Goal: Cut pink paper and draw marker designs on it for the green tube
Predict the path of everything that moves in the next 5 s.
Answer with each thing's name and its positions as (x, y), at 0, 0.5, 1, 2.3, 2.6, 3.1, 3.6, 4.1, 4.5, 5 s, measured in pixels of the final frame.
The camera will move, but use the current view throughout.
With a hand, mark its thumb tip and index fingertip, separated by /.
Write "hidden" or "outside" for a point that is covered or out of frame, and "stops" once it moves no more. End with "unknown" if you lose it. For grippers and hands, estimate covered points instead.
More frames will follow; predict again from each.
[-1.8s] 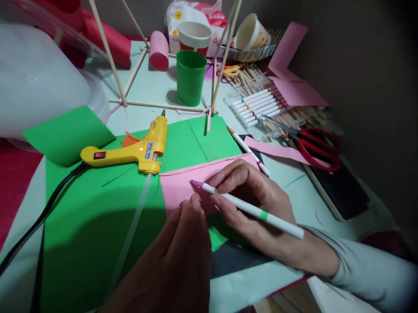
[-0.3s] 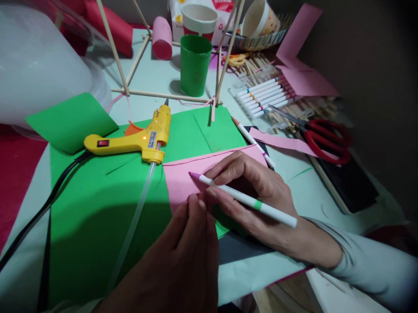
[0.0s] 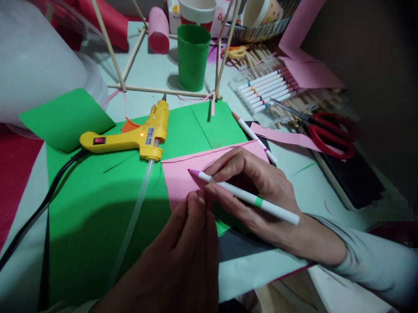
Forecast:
white marker with purple tip and green band: (245, 197) (246, 197) (247, 197) (262, 208) (279, 223) (272, 193) (254, 188) (247, 193) (244, 194) (252, 188)
left hand: (209, 249)/(216, 215) (207, 251)/(218, 213) (212, 257)/(220, 214) (197, 257)/(217, 219) (205, 260)/(218, 224) (206, 266)/(219, 231) (209, 269)/(217, 231) (211, 269)/(216, 226) (211, 265)/(216, 227) (205, 269)/(217, 234)
right hand: (210, 192)/(215, 190) (212, 194)/(215, 191) (212, 194)/(218, 192) (224, 199)/(230, 201) (233, 206)/(243, 212) (229, 187)/(245, 192) (218, 185)/(228, 185) (214, 191)/(218, 191) (213, 193)/(217, 193) (217, 184)/(225, 181)

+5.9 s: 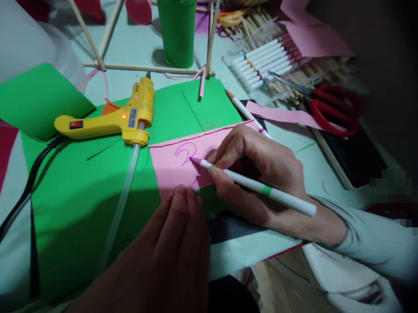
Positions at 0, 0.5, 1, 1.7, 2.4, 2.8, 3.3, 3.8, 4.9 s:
white marker with purple tip and green band: (253, 184) (272, 194) (283, 226) (304, 149) (305, 151) (314, 146) (259, 154) (241, 155) (240, 159)
left hand: (197, 251)/(209, 217) (192, 256)/(208, 217) (185, 257)/(210, 220) (178, 245)/(203, 214) (188, 232)/(201, 207) (193, 240)/(208, 211) (203, 253)/(212, 216) (205, 252)/(209, 212) (208, 254)/(210, 209)
right hand: (212, 179)/(222, 179) (226, 177)/(238, 184) (232, 203)/(245, 215) (257, 134)/(265, 143) (270, 142)/(273, 140) (269, 135)/(280, 137) (210, 154)/(232, 153) (200, 160)/(218, 160) (200, 163)/(216, 162)

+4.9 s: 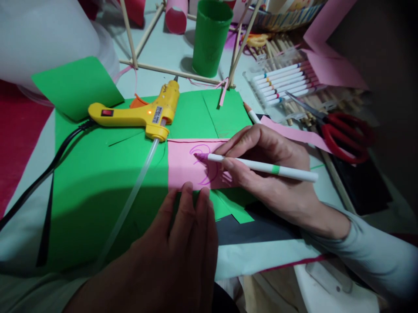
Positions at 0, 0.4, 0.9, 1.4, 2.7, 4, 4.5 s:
white marker with purple tip and green band: (257, 166) (258, 168) (257, 168) (255, 167) (258, 171) (285, 171) (301, 168)
left hand: (210, 253)/(217, 210) (210, 252)/(216, 210) (208, 252)/(215, 211) (208, 249)/(215, 209) (203, 248)/(214, 213) (196, 250)/(214, 214) (200, 251)/(213, 214)
right hand: (219, 164)/(232, 166) (218, 164)/(233, 170) (219, 163)/(234, 169) (218, 164)/(231, 167) (217, 174)/(230, 170) (237, 164)/(259, 173) (258, 161)/(271, 170)

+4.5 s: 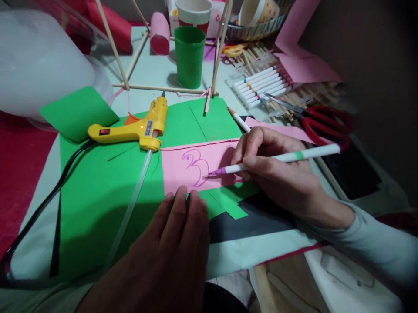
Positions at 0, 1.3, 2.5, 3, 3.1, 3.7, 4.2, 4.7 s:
white marker with purple tip and green band: (274, 161) (312, 175) (262, 160) (261, 161) (261, 161) (276, 160) (269, 162) (267, 157)
left hand: (198, 249)/(208, 214) (219, 221)/(221, 216) (230, 221)/(226, 212) (231, 220)/(226, 211) (231, 221)/(227, 211) (234, 227)/(227, 213) (236, 225)/(228, 216) (228, 227)/(226, 232)
right hand: (239, 159)/(252, 166) (287, 167)/(264, 165) (238, 158)/(245, 160) (236, 160)/(244, 162) (237, 159)/(243, 161) (244, 155)/(254, 161) (237, 162)/(249, 163) (240, 156)/(251, 157)

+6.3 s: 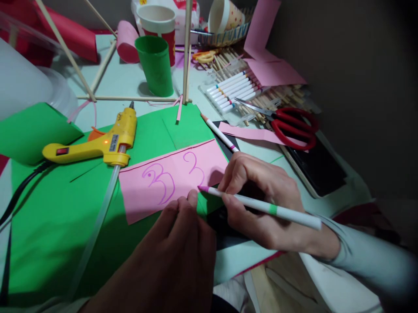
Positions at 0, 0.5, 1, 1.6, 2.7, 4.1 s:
white marker with purple tip and green band: (258, 205) (243, 168) (233, 172) (223, 168) (247, 179) (264, 174)
left hand: (198, 241)/(208, 223) (197, 241)/(202, 243) (201, 242)/(202, 243) (205, 240)/(203, 237) (197, 243)/(204, 227) (197, 244)/(203, 231)
right hand: (219, 198)/(234, 206) (214, 165)/(227, 169) (206, 170)/(217, 174) (202, 168)/(208, 167) (218, 175)/(232, 180) (230, 163)/(245, 173)

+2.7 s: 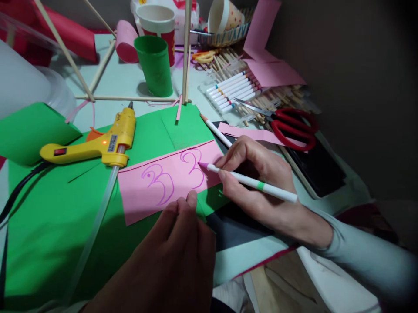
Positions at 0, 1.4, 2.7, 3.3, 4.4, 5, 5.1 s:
white marker with purple tip and green band: (248, 181) (264, 175) (241, 163) (237, 164) (246, 159) (242, 163) (242, 163)
left hand: (196, 245)/(204, 228) (197, 246)/(202, 233) (198, 252)/(203, 219) (197, 252)/(204, 217) (193, 250)/(201, 224) stops
right hand: (218, 177)/(232, 182) (230, 164)/(245, 175) (213, 164)/(224, 166) (209, 169)/(221, 165) (219, 160)/(233, 164) (214, 160)/(230, 165) (213, 161)/(228, 166)

